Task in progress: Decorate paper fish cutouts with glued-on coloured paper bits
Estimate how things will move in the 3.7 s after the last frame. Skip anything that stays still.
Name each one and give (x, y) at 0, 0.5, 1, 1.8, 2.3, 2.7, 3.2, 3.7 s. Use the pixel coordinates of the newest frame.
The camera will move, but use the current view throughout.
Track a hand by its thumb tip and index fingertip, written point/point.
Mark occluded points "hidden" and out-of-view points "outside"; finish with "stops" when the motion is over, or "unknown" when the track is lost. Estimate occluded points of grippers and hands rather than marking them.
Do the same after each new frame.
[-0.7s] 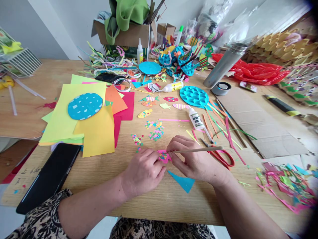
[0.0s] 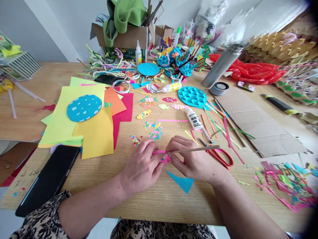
wooden stick: (193, 149) (194, 142) (193, 139) (191, 134) (194, 130) (201, 129) (197, 152) (194, 152)
left hand: (162, 162)/(165, 157) (162, 162)/(165, 157) (163, 162)/(166, 157) (164, 168)/(164, 164) (165, 168)/(164, 164) (166, 169)/(165, 164) stops
right hand: (170, 154)/(168, 158) (171, 151)/(170, 154) (172, 149)/(171, 153) (171, 146)/(172, 151) (171, 142)/(172, 148) (175, 138)/(174, 145) (182, 134)/(175, 132) (181, 136)/(175, 137)

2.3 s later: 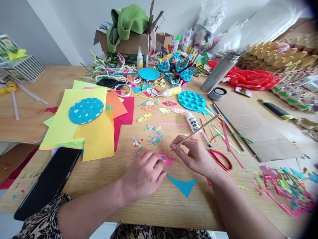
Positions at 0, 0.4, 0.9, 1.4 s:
wooden stick: (193, 134) (200, 134) (197, 155) (194, 156)
right hand: (172, 146)/(173, 152) (175, 142)/(175, 148) (182, 137)/(175, 136) (181, 140)/(175, 140)

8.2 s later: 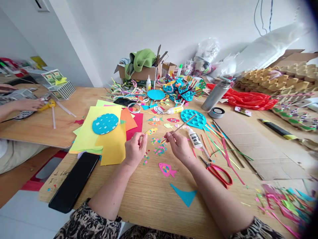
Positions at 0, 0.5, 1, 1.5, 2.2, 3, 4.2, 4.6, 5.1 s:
wooden stick: (179, 128) (171, 132) (179, 130) (186, 141) (184, 155) stops
left hand: (146, 136)/(145, 138) (146, 136)/(145, 138) (146, 136)/(146, 139) (148, 137)/(147, 140) (150, 139)/(149, 141) (150, 139)/(149, 143) (168, 168)/(160, 163) (166, 170)/(161, 167) (166, 170)/(161, 166)
right hand: (167, 133)/(165, 140) (163, 138)/(163, 144) (167, 135)/(165, 141) (173, 148)/(172, 154) (173, 163)/(170, 169) stops

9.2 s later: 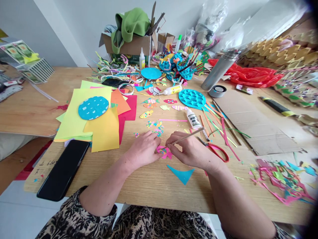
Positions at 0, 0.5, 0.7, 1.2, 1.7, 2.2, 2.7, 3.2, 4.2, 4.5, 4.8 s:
wooden stick: (183, 138) (184, 136) (183, 136) (183, 137) (182, 134) (183, 127) (191, 116) (163, 134) (172, 120) (171, 120) (169, 121)
pink paper fish cutout: (165, 152) (165, 152) (165, 152) (165, 152) (165, 153) (165, 152) (166, 152) (164, 152) (162, 141) stops
left hand: (163, 154)/(157, 149) (164, 153)/(157, 149) (163, 153)/(158, 149) (159, 148)/(162, 150) (158, 148)/(160, 152) (159, 149)/(161, 151) (160, 150)/(160, 152) (157, 147)/(157, 149) (161, 134)/(159, 137) (163, 137)/(159, 141) (163, 138)/(159, 142)
right hand: (170, 145)/(168, 150) (170, 145)/(169, 150) (170, 145)/(168, 150) (171, 145)/(169, 150) (171, 143)/(168, 148) (169, 137)/(171, 145) (181, 127)/(179, 136) (171, 146)/(170, 146) (167, 141)/(171, 143) (166, 141)/(171, 143) (164, 141)/(166, 144)

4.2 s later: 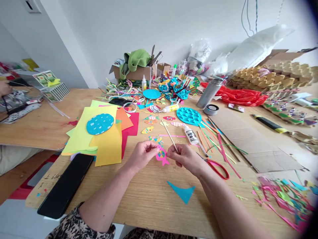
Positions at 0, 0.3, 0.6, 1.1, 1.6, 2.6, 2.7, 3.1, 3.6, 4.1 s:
left hand: (161, 149)/(159, 152) (162, 151)/(159, 155) (162, 152)/(159, 157) (163, 153)/(159, 159) (162, 153)/(159, 158) (163, 152)/(160, 157) (162, 150)/(159, 154) (162, 149)/(160, 151) stops
right hand: (166, 155)/(170, 157) (165, 156)/(170, 158) (164, 156)/(166, 158) (161, 156)/(166, 160) (162, 155)/(166, 159) (163, 154)/(166, 158) (163, 155)/(166, 158) (161, 152)/(167, 156) stops

